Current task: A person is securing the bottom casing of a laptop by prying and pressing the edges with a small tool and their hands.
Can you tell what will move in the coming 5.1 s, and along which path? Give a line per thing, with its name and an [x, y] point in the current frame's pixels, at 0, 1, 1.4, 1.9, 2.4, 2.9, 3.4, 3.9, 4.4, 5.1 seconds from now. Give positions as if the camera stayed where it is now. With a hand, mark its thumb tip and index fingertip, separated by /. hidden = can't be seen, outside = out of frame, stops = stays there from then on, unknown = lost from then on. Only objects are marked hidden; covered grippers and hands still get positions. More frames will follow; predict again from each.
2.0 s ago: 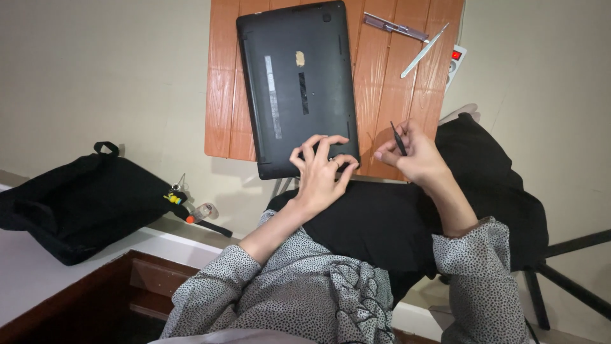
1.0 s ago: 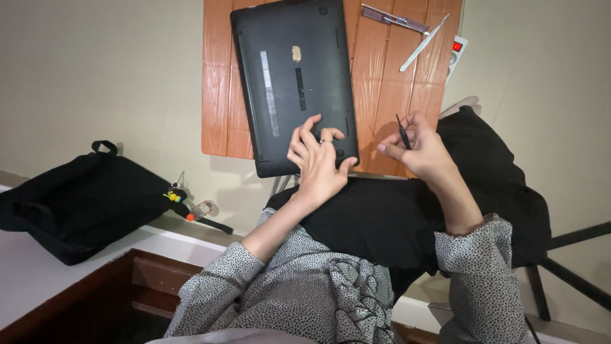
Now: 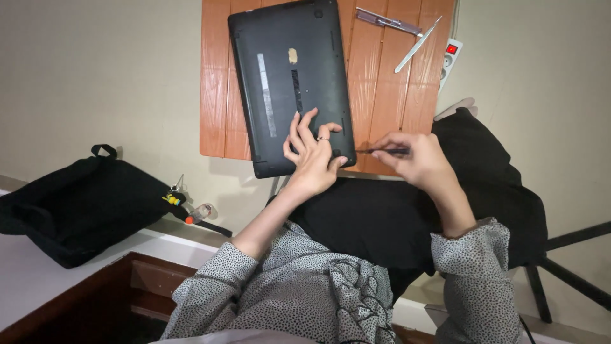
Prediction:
black precision screwdriver with blue cap: [387, 151] [379, 158] [378, 161] [376, 157] [370, 163] [372, 166] [370, 169] [372, 172] [369, 166] [366, 163]
left hand: [345, 159]/[337, 133] [346, 160]/[339, 133] [345, 165]/[347, 154] [353, 163]/[349, 160] stops
right hand: [372, 156]/[371, 147] [365, 165]/[367, 160] [363, 163]/[366, 162] [366, 168]/[365, 160] [362, 168]/[362, 163] [360, 167]/[375, 170] [367, 174]/[364, 170] [357, 167]/[372, 174] [365, 172]/[364, 167] [362, 177]/[367, 167]

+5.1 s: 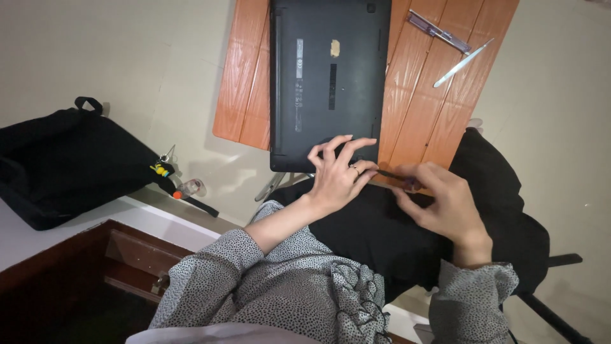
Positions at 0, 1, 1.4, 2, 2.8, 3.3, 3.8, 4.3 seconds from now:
right hand: [389, 190]/[396, 181] [387, 183]/[404, 182] [396, 186]/[403, 186] [387, 180]/[407, 194] [383, 182]/[400, 191] [388, 184]/[394, 189] [395, 180]/[405, 188] [385, 182]/[399, 182]

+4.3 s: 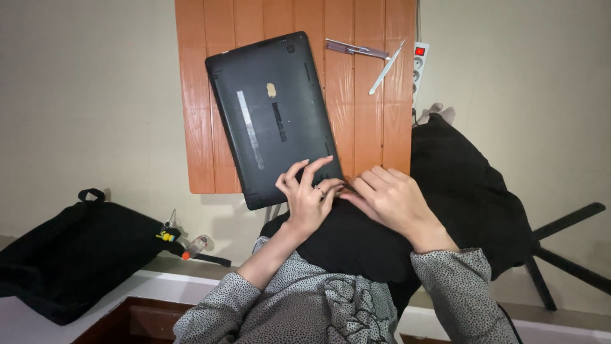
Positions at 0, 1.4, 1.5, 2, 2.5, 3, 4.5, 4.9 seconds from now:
black precision screwdriver with blue cap: [351, 187] [522, 132] [521, 128] [510, 127] [501, 129] [480, 129] [343, 89] [343, 91]
left hand: [339, 183]/[337, 185] [378, 143]/[378, 144] [381, 145]/[382, 143] [383, 148]/[377, 144] [382, 143]/[372, 141] [315, 103]/[315, 106] [307, 88]/[306, 88] [310, 87]/[308, 89]
right hand: [345, 193]/[358, 189] [525, 134]/[527, 138] [523, 131]/[526, 135] [517, 128]/[518, 132] [508, 129]/[511, 129] [483, 129]/[488, 124] [343, 84]/[335, 85] [345, 85]/[337, 87]

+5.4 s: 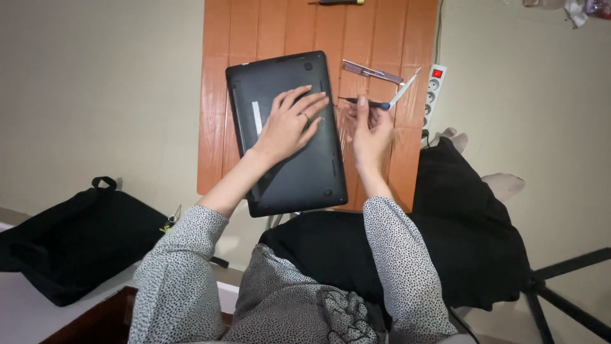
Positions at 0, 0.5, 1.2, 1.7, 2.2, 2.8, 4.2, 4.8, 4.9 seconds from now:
black precision screwdriver with blue cap: [365, 102] [350, 100] [346, 98] [347, 91] [338, 89] [347, 92] [350, 91] [343, 91] [341, 88]
left hand: [319, 118]/[326, 101] [319, 120]/[318, 92] [320, 121]/[318, 94] [324, 108]/[328, 99] [327, 101]/[330, 100] [319, 98]/[328, 93] [310, 93]/[326, 92] [327, 102]/[329, 99] [330, 100]/[330, 97]
right hand: [361, 99]/[359, 98] [345, 104]/[346, 95] [336, 102]/[339, 96] [332, 88]/[343, 105] [332, 98]/[335, 94] [330, 91]/[345, 100] [331, 90]/[348, 97] [327, 96]/[339, 88] [329, 100]/[334, 78]

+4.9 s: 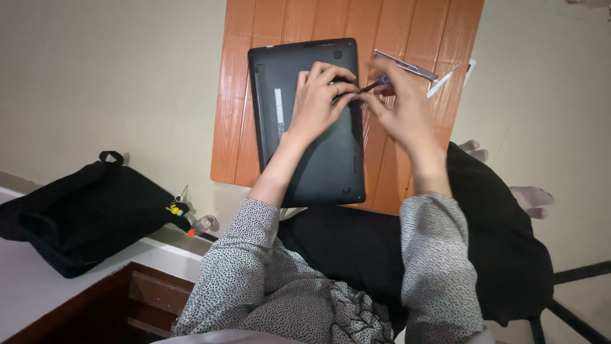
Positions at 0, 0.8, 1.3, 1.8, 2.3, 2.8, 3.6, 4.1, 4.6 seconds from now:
black precision screwdriver with blue cap: [372, 85] [377, 88] [376, 94] [373, 90] [380, 85] [374, 85] [495, 89] [591, 135] [598, 138]
left hand: [356, 95]/[357, 92] [327, 83]/[351, 73] [329, 82]/[349, 74] [329, 81]/[348, 73] [332, 82]/[350, 74] [332, 83]/[350, 73] [354, 94]/[341, 51] [374, 115]/[370, 104] [407, 189]/[400, 181]
right hand: [358, 96]/[366, 73] [361, 87]/[372, 97] [360, 100]/[356, 94] [357, 96]/[355, 95] [357, 93]/[359, 95] [356, 94]/[359, 96] [459, 76]/[458, 80] [538, 120]/[542, 121] [546, 125]/[555, 124]

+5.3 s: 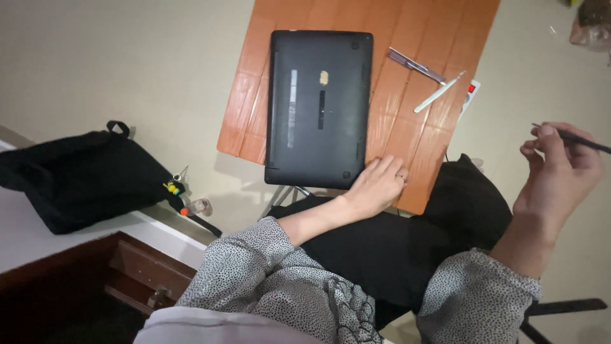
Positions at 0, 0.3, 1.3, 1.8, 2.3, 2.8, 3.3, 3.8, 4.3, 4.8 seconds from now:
black precision screwdriver with blue cap: [576, 139] [563, 135] [494, 119] [523, 123] [454, 122] [435, 128] [429, 130] [428, 135] [417, 137] [396, 138]
left hand: [402, 181]/[399, 179] [392, 182]/[402, 178] [382, 177]/[403, 169] [356, 118]/[354, 112] [364, 128]/[364, 122] [339, 116]/[340, 111] [258, 137]/[252, 134] [261, 180]/[252, 178] [305, 165]/[302, 163] [362, 138]/[363, 129]
right hand: [541, 130]/[549, 130] [532, 127]/[535, 126] [458, 116]/[468, 112] [497, 119]/[506, 117] [433, 121]/[431, 114] [413, 131]/[412, 125] [420, 126]/[411, 127] [418, 131]/[409, 132] [405, 135]/[404, 137] [391, 138]/[387, 132]

